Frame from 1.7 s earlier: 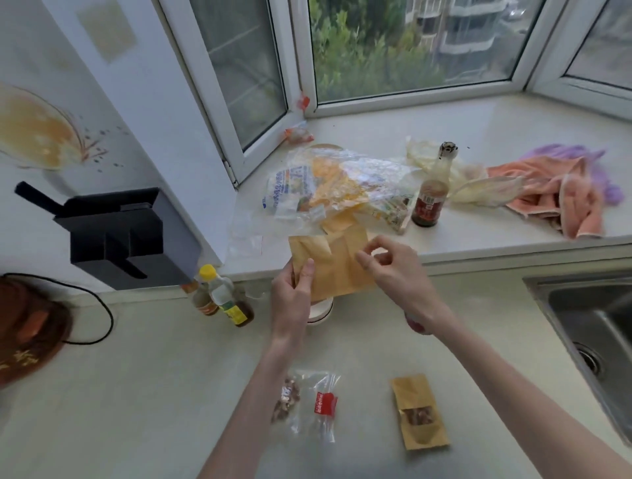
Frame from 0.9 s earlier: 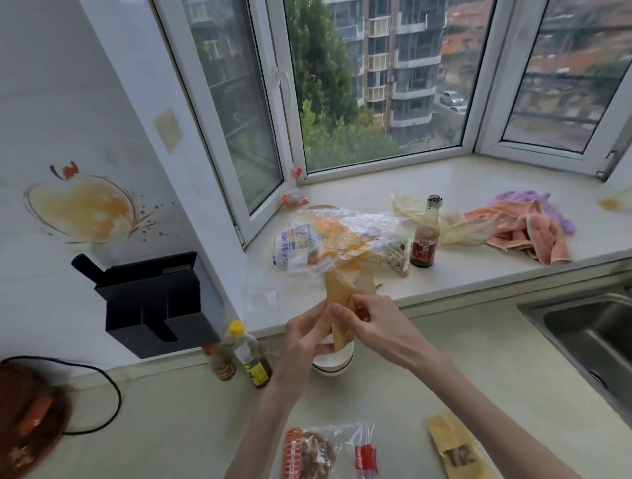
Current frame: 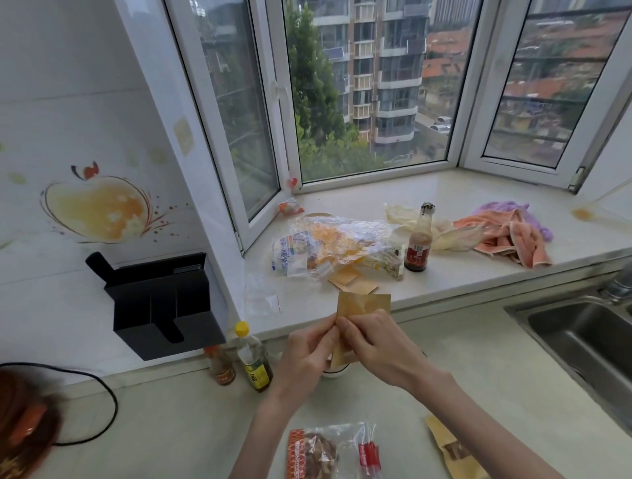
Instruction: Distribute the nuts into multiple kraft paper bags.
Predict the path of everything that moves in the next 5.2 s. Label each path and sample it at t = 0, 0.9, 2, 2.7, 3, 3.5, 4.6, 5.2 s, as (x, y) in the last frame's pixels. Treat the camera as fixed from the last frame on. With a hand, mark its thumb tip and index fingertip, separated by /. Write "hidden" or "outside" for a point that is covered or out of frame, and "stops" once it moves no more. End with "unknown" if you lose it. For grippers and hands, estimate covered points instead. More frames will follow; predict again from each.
kraft paper pouch: (358, 312) (372, 299) (365, 352) (352, 338) (343, 334) (336, 332) (333, 349) (333, 367)
white spoon with red pattern: (420, 351) (422, 342) hidden hidden hidden (431, 352) (383, 381) (349, 352)
left hand: (337, 326)/(356, 328) (352, 326)/(363, 299) (361, 331)/(355, 354) (356, 339)/(352, 315) (344, 324)/(347, 304) (327, 331)/(333, 293) (348, 356)/(337, 335) (351, 374)/(335, 354)
right hand: (336, 315)/(353, 349) (346, 317)/(360, 341) (349, 334)/(357, 350) (342, 338)/(353, 354) (344, 330)/(361, 348) (345, 325)/(366, 342) (357, 334)/(345, 325) (355, 317)/(345, 318)

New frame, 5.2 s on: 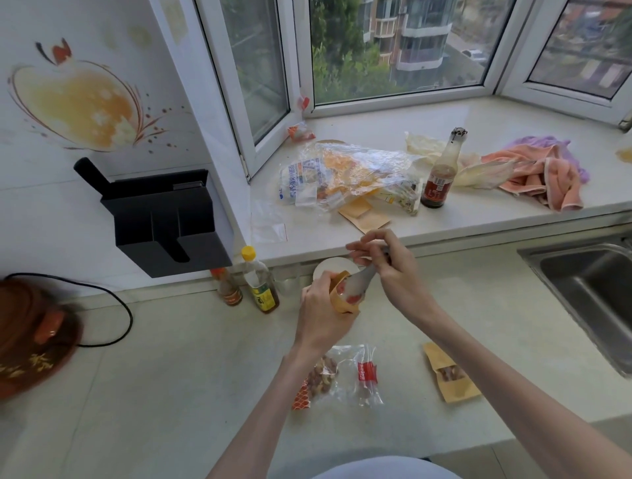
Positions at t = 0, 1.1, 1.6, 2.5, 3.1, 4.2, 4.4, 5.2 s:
kraft paper pouch: (342, 294) (286, 394) (299, 387) (302, 378) (302, 375) (295, 367) (295, 364) (325, 343)
white spoon with red pattern: (361, 279) (389, 364) (359, 364) (345, 360) (337, 356) (382, 361) (390, 362) (359, 342)
clear plastic nut bag with red label: (337, 376) (334, 365) (335, 358) (328, 348) (322, 347) (331, 350) (331, 349) (332, 355)
left hand: (359, 302)/(344, 281) (305, 373)/(295, 369) (312, 374)/(309, 372) (313, 380)/(309, 366) (313, 378)/(317, 373) (306, 365)/(307, 359) (307, 365)/(311, 358) (340, 344)/(329, 333)
right hand: (370, 244)/(360, 244) (402, 362)/(412, 369) (372, 359)/(376, 371) (366, 362)/(364, 365) (349, 360)/(348, 365) (396, 360)/(389, 367) (407, 363)/(400, 369) (376, 332)/(371, 344)

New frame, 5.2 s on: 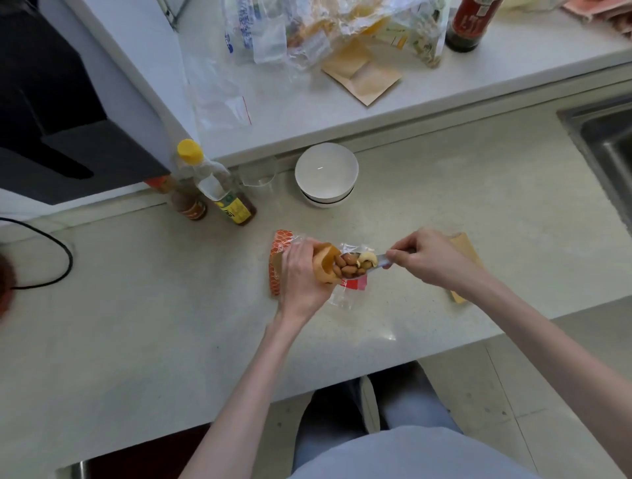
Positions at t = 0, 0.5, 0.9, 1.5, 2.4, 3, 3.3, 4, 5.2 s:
kraft paper pouch: (320, 264) (340, 267) (319, 266) (272, 280) (287, 272) (293, 274) (294, 276) (289, 274) (289, 272)
white spoon with red pattern: (365, 263) (373, 267) (379, 255) (372, 266) (350, 251) (353, 260) (342, 256) (335, 262) (397, 265)
clear plastic nut bag with red label: (331, 278) (331, 278) (331, 278) (317, 264) (324, 245) (329, 251) (322, 252) (322, 254) (336, 255)
left hand: (339, 264)/(324, 251) (363, 275)/(344, 255) (341, 270)/(319, 250) (288, 265)/(276, 256) (305, 269)/(294, 257) (310, 275)/(302, 264) (309, 278)/(305, 268) (304, 274)/(300, 263) (307, 271)/(304, 264)
right hand: (388, 249)/(382, 264) (399, 252)/(413, 251) (415, 244)/(410, 258) (399, 260)/(404, 266) (379, 245)/(375, 256) (374, 254)/(382, 257) (363, 255)/(363, 259) (349, 264)/(349, 275) (417, 266)/(409, 276)

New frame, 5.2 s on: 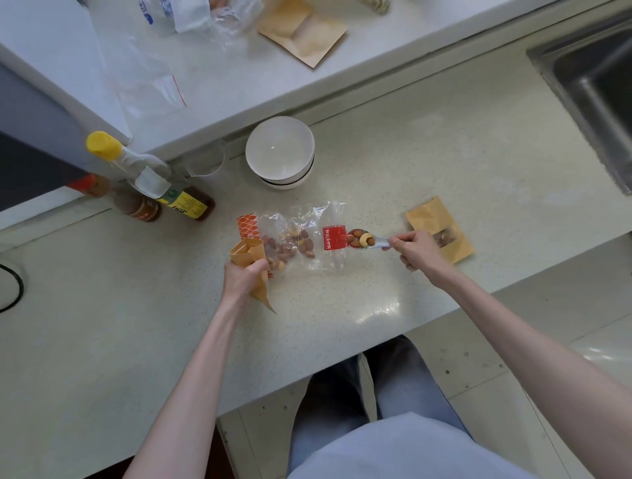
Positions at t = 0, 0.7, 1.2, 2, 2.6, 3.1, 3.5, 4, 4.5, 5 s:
kraft paper pouch: (253, 265) (285, 247) (301, 239) (247, 262) (280, 322) (263, 337) (264, 343) (271, 340) (276, 334) (293, 310)
white spoon with red pattern: (370, 241) (360, 225) (341, 230) (374, 229) (360, 275) (312, 323) (301, 326) (293, 318) (297, 312) (320, 262)
single brown almond: hidden hidden hidden (310, 341) (310, 341) (310, 341) (310, 343) (305, 338) (305, 332) (299, 301)
left hand: (272, 261)/(268, 254) (303, 253)/(284, 231) (329, 242)/(301, 222) (268, 256)/(245, 245) (297, 332)/(286, 308) (279, 350)/(264, 330) (280, 356)/(266, 341) (286, 353)/(271, 337) (290, 348)/(277, 331) (303, 322)/(294, 305)
right hand: (391, 239)/(384, 251) (390, 214)/(383, 231) (372, 209)/(388, 231) (402, 226)/(410, 235) (387, 281)/(380, 292) (315, 345)/(320, 336) (310, 343)/(315, 337) (299, 338)/(307, 332) (304, 330)/(311, 333) (296, 293)/(305, 300)

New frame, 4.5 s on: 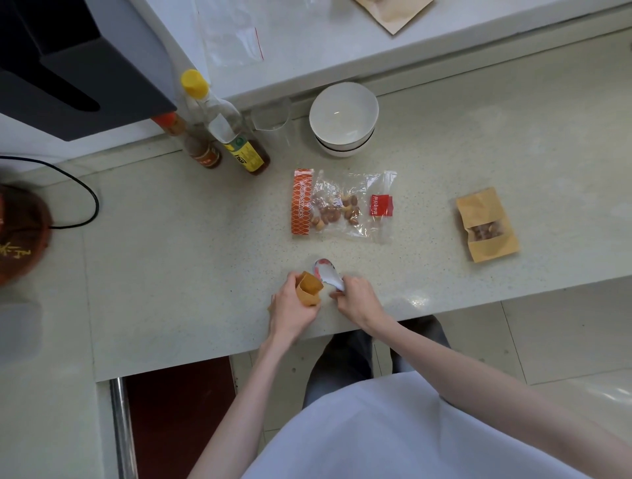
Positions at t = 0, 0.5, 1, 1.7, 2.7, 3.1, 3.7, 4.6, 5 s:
kraft paper pouch: (309, 289) (328, 270) (307, 244) (300, 219) (294, 223) (296, 213) (301, 217) (303, 227) (302, 224)
white spoon with red pattern: (330, 275) (363, 229) (412, 208) (382, 199) (406, 202) (395, 193) (391, 203) (354, 201) (347, 190)
clear plastic nut bag with red label: (342, 204) (342, 204) (342, 204) (343, 205) (338, 204) (341, 195) (346, 201) (334, 198) (330, 192)
single brown almond: (335, 294) (337, 261) hidden hidden hidden hidden hidden hidden hidden
left hand: (319, 304)/(310, 286) (336, 282)/(331, 266) (322, 252)/(312, 234) (316, 206)/(303, 197) (309, 213)/(300, 210) (314, 209)/(308, 208) (317, 216)/(313, 215) (316, 223)/(313, 223) (314, 220)/(312, 222)
right hand: (334, 292)/(340, 296) (336, 253)/(344, 261) (433, 230)/(423, 221) (409, 198)/(405, 202) (439, 202)/(436, 208) (420, 190)/(421, 199) (406, 208)/(411, 211) (379, 204)/(362, 204) (372, 197)/(366, 204)

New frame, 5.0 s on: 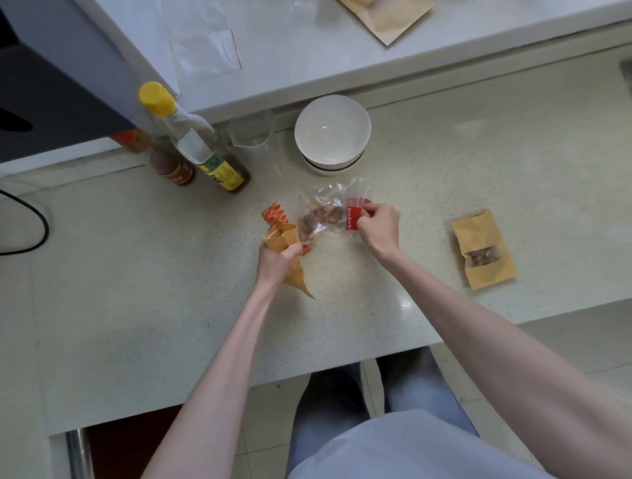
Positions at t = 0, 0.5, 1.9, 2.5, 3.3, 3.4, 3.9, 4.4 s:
kraft paper pouch: (287, 252) (270, 248) (316, 196) (348, 133) (367, 35) (362, 30) (361, 41) (325, 61)
white spoon with red pattern: (337, 213) (344, 206) (398, 174) (428, 111) hidden hidden hidden (496, 209)
clear plastic nut bag with red label: (318, 215) (307, 215) (330, 220) stops
left hand: (302, 248)/(298, 248) (283, 240)/(282, 240) (334, 213)/(316, 178) (378, 151)/(356, 97) (411, 81)/outside (405, 75)/outside (400, 89)/(379, 3) outside
right hand: (364, 221)/(358, 229) (369, 204)/(360, 203) (441, 158)/(424, 164) (499, 47)/(472, 87) unknown

